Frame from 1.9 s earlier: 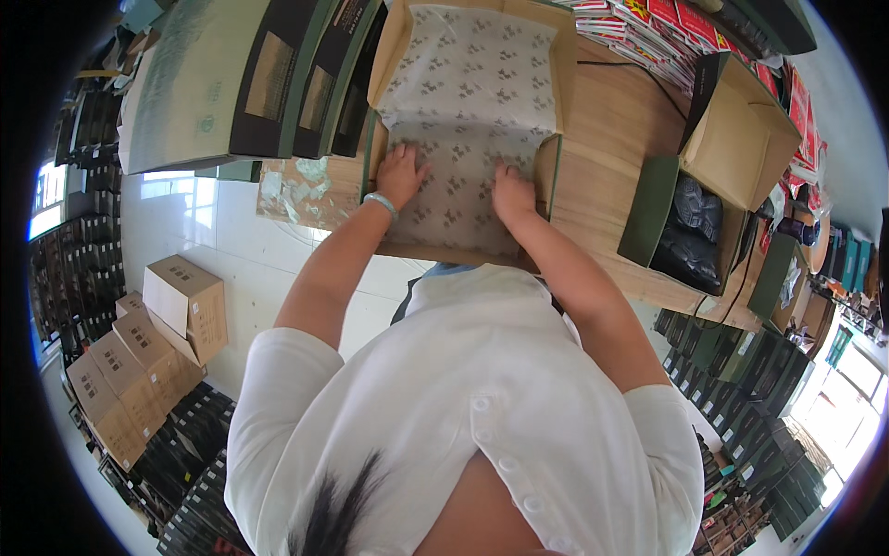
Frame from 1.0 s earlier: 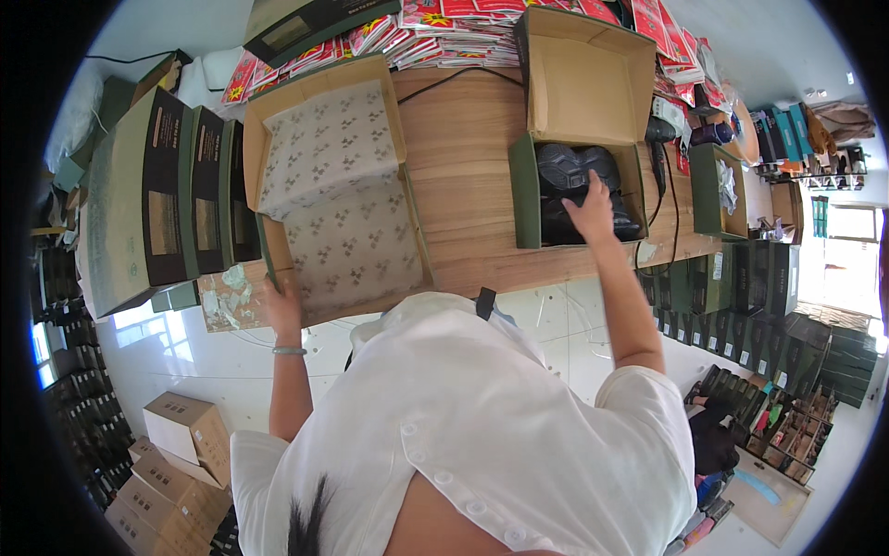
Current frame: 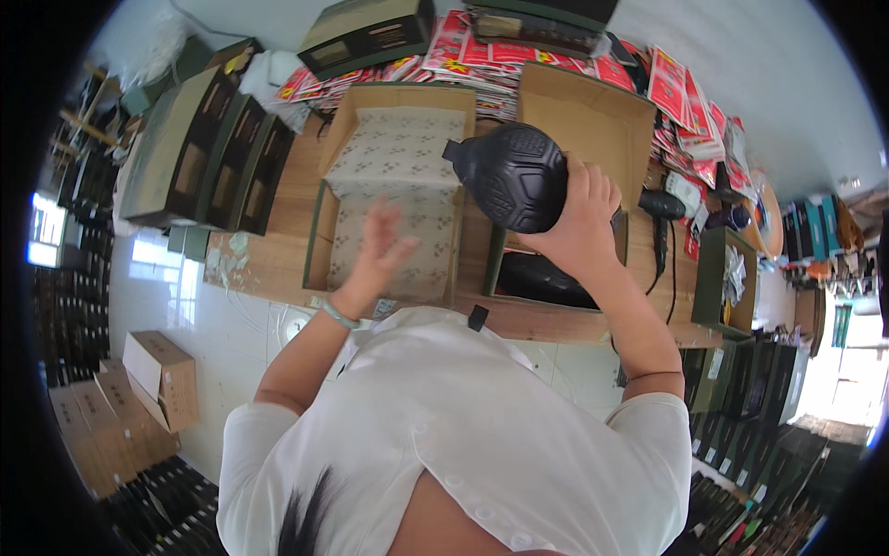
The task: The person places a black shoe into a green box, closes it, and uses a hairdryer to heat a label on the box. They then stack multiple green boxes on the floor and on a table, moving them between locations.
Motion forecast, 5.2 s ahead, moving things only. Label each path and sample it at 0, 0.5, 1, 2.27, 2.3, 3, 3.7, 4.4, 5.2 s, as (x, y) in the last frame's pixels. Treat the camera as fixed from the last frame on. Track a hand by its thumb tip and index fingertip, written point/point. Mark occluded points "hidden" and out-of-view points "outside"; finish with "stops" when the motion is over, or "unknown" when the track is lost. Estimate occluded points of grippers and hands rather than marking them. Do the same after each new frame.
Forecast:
black leather shoe: (514, 175) (382, 225) (354, 231) (388, 276) stops
black leather shoe: (546, 281) (546, 281) (546, 281) (550, 274) (549, 272) (488, 209) (364, 223) (365, 210) (375, 213)
left hand: (413, 244)/(386, 199) (365, 240)/(369, 210) (290, 254)/(277, 238) (339, 272)/(336, 256) (338, 273)/(335, 256) (397, 261)/(370, 205) (342, 218)/(336, 211) (364, 288)/(360, 283) (361, 284)/(356, 287)
right hand: (524, 229)/(570, 154) (429, 259)/(416, 160) (386, 262)/(383, 203) (537, 288)/(546, 250) (538, 287)/(548, 249) (564, 193)/(532, 188) (405, 256)/(429, 197) (411, 234)/(403, 190) (404, 236)/(396, 194)

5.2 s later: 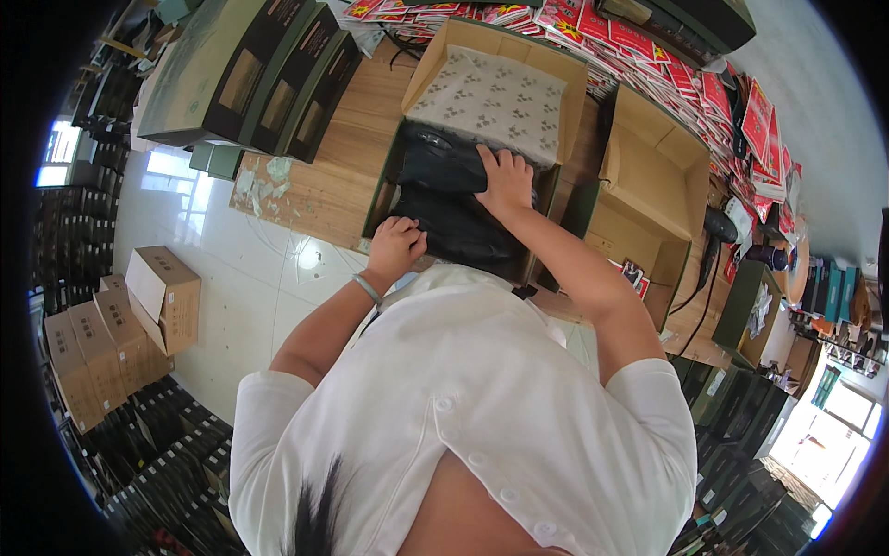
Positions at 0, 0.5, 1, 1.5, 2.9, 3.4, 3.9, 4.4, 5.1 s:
black leather shoe: (456, 164) (518, 209) (532, 212) (484, 162) (462, 171) (473, 178) stops
white product tag: (632, 277) (632, 277) (632, 277) (632, 277) (632, 277) (632, 277) (616, 282) (611, 241) hidden
left hand: (424, 237)/(418, 239) (434, 224)/(425, 225) (514, 241)/(512, 160) (489, 207)/(466, 157) (442, 232)/(438, 233) (428, 230)/(432, 223) (421, 225)/(425, 220) (425, 225)/(428, 222) (431, 224)/(433, 221)
right hand: (481, 194)/(483, 148) (558, 223)/(549, 190) (529, 221)/(514, 180) (522, 201)/(555, 127) (450, 189)/(468, 141) (588, 224)/(596, 207) (602, 280)/(638, 260) (613, 239)/(618, 246) (599, 244)/(610, 233)

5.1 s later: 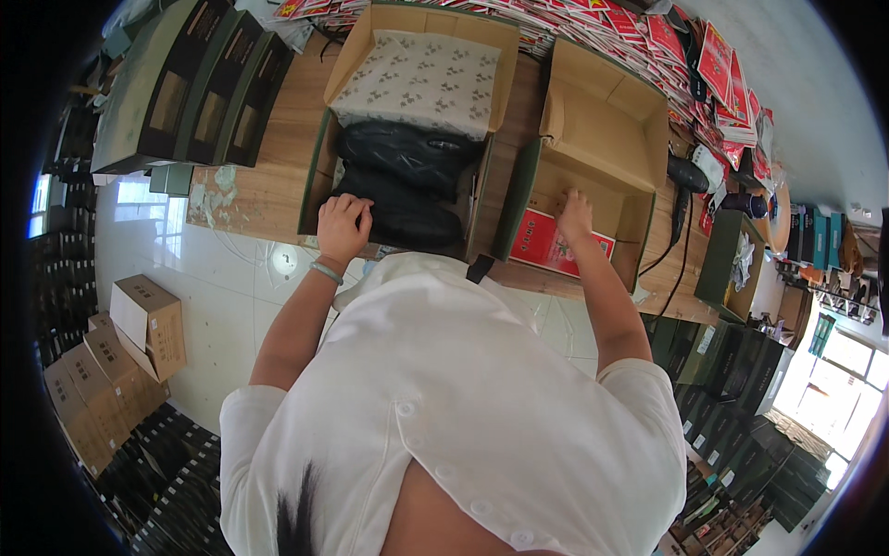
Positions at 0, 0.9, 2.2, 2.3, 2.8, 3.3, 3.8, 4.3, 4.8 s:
patterned white tissue paper: (420, 86) (420, 86) (420, 86) (420, 86) (420, 86) (423, 86) (398, 166) (403, 189) (387, 201)
small brown card: hidden (481, 189) (462, 199) hidden hidden hidden hidden hidden hidden
red flower-print packet: (558, 245) (558, 245) (539, 127) (417, 141) (378, 177) (394, 173) (387, 170) stops
left hand: (367, 208)/(370, 205) (368, 210)/(371, 206) (369, 211)/(371, 208) (364, 212)/(369, 210) (351, 211)/(351, 194) (374, 182)/(364, 154) (305, 154)/(328, 162) (352, 160)/(342, 156) (318, 163)/(317, 169)
right hand: (556, 206)/(566, 193) (487, 192)/(499, 199) (571, 130)/(578, 108) (459, 132)/(464, 94) (402, 148)/(405, 108) (469, 111)/(480, 91) (433, 239)/(420, 234) (447, 223)/(424, 205) (482, 245)/(459, 234)

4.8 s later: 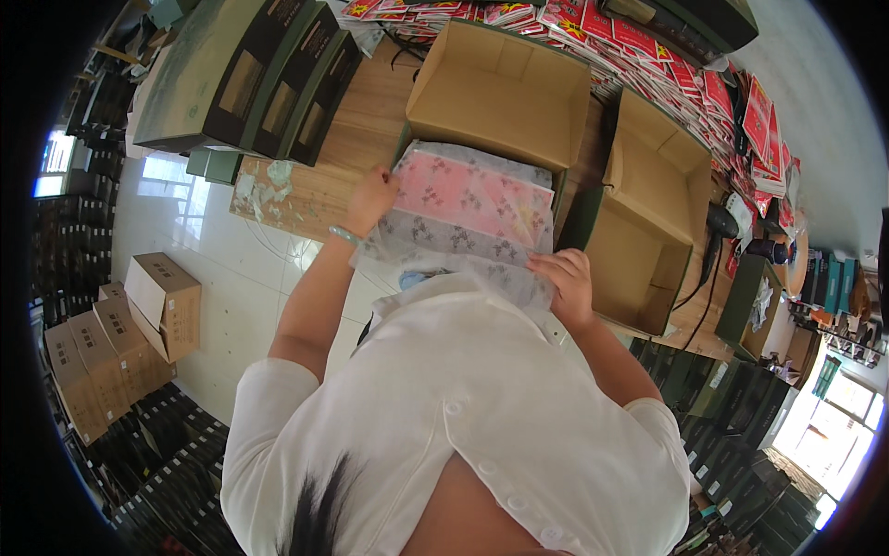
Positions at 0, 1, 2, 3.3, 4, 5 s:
green shoe box with printed lid: (469, 208) (469, 208) (469, 208) (462, 212) (469, 201) (363, 166)
patterned white tissue paper: (463, 222) (468, 218) (470, 204) hidden hidden hidden
left hand: (391, 173)/(387, 179) (382, 243)/(402, 238) (440, 253)/(413, 258) (334, 204)/(354, 206) (391, 201)/(389, 200) (303, 205)/(323, 206)
right hand: (552, 277)/(534, 264) (530, 290)/(515, 282) (474, 261)/(492, 278) (563, 217)/(533, 220) (548, 235)/(550, 240) (426, 202)/(432, 168)

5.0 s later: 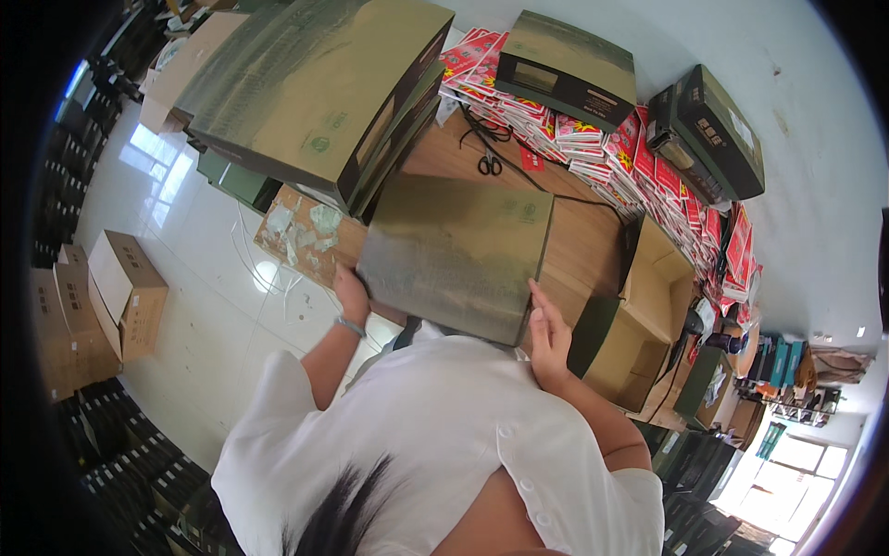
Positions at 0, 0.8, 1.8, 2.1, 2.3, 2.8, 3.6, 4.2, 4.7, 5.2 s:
green shoe box with printed lid: (453, 257) (407, 185) (445, 216) stops
green shoe box with white labels: (625, 341) (625, 341) (606, 336) (598, 335) (603, 334) (580, 301) (607, 303) (617, 329) (634, 337) (638, 336)
black hair dryer: (693, 324) (693, 324) (693, 324) (693, 324) (693, 324) (693, 324) (680, 310) (705, 324) (749, 383) (740, 397)
left hand: (342, 262)/(357, 266) (373, 272)/(399, 275) (545, 352)/(530, 343) (540, 313)/(524, 315) (572, 312)/(555, 299) (541, 283)/(528, 280) (631, 376)/(659, 323) (630, 393)/(667, 346) (640, 376)/(671, 337) (642, 374)/(676, 338)
right hand: (530, 315)/(535, 285) (470, 264)/(473, 225) (659, 326)/(658, 318) (662, 368)/(657, 362) (637, 381)/(632, 376) (673, 392)/(663, 379) (661, 332)/(669, 331) (686, 340)/(681, 336) (729, 409)/(721, 397) (707, 423)/(715, 404)

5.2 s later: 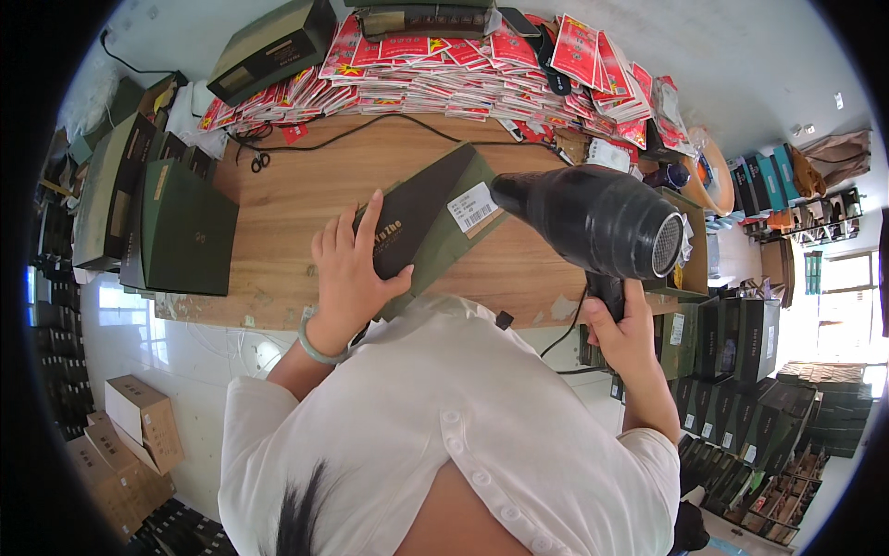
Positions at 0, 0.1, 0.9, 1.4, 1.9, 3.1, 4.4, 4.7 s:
black hair dryer: (600, 220) (582, 210) (596, 206) (587, 220) (594, 222) (588, 178) (572, 190) (576, 211)
left hand: (402, 269)/(377, 196) (401, 269)/(375, 196) (403, 268)/(373, 198) (394, 246)/(355, 190) (391, 244)/(354, 191) (392, 247)/(355, 195) (403, 262)/(365, 191) (407, 255)/(359, 192)
right hand: (587, 300)/(602, 262) (581, 296)/(596, 256) (590, 285)/(599, 248) (584, 301)/(597, 263) (582, 298)/(597, 262) (587, 263)/(598, 232) (568, 279)/(585, 238) (572, 295)/(584, 248)

